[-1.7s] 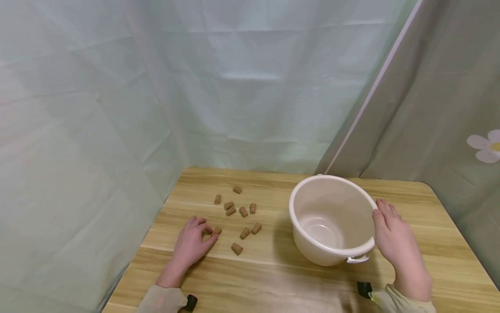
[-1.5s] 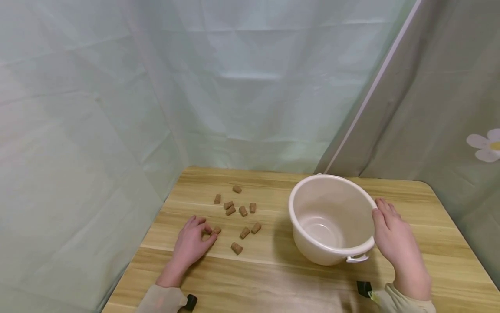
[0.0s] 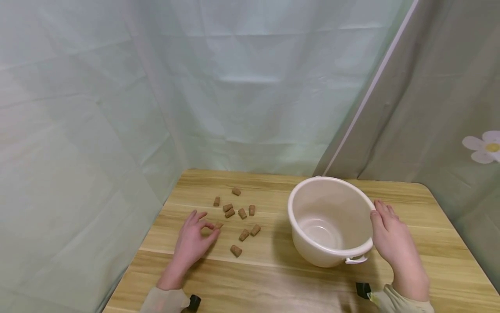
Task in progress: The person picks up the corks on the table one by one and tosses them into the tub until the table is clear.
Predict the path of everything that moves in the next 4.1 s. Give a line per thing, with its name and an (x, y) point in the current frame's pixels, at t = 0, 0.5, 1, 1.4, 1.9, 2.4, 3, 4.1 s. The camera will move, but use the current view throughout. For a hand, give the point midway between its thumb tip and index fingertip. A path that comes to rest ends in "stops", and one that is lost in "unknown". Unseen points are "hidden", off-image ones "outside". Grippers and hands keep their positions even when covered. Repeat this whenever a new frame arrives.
small brown cork: (218, 226) (224, 222) (231, 219) (239, 217) (250, 212) (261, 210) (273, 208) (297, 205)
left hand: (207, 232) (213, 228) (221, 225) (228, 224) (239, 220) (250, 217) (261, 215) (285, 212)

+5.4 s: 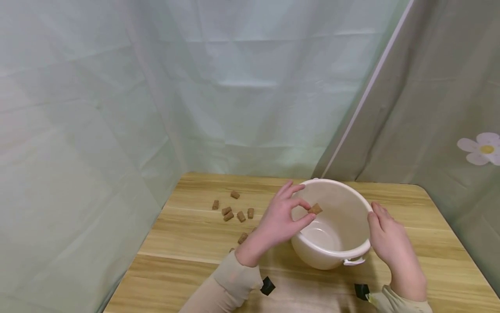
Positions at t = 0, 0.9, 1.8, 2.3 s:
small brown cork: (316, 210) (337, 213) (330, 234) hidden
left hand: (303, 216) (322, 217) (324, 215) (319, 214)

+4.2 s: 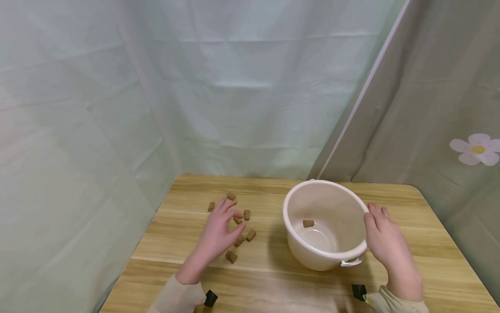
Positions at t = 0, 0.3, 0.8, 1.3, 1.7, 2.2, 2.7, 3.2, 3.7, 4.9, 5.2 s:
left hand: (235, 224) (225, 229) (219, 236) (218, 243) (220, 246) (219, 249) (221, 253) (220, 257) stops

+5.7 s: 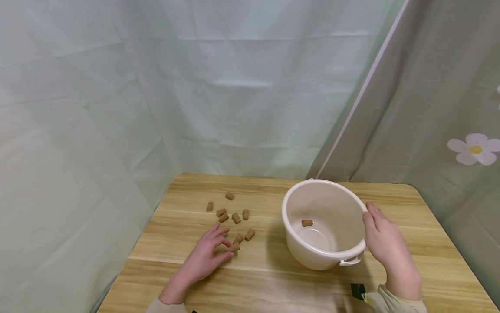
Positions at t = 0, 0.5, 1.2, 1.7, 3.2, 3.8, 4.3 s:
small brown cork: (234, 248) (239, 243) (249, 236) (256, 231) (288, 214) (295, 211) (302, 207)
left hand: (223, 254) (228, 247) (240, 241) (246, 236) (278, 218) (284, 216) (291, 212)

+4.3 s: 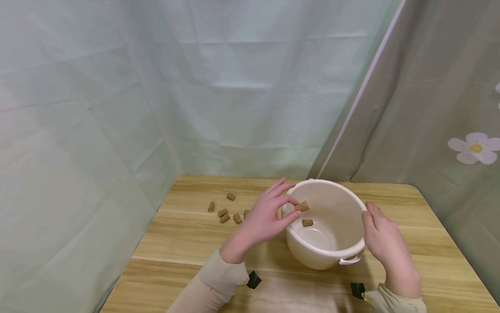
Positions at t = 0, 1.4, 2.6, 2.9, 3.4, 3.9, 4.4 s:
small brown cork: (302, 207) hidden (323, 227) stops
left hand: (291, 211) (311, 224) (303, 220) (299, 221) (289, 220) (274, 224) (251, 232)

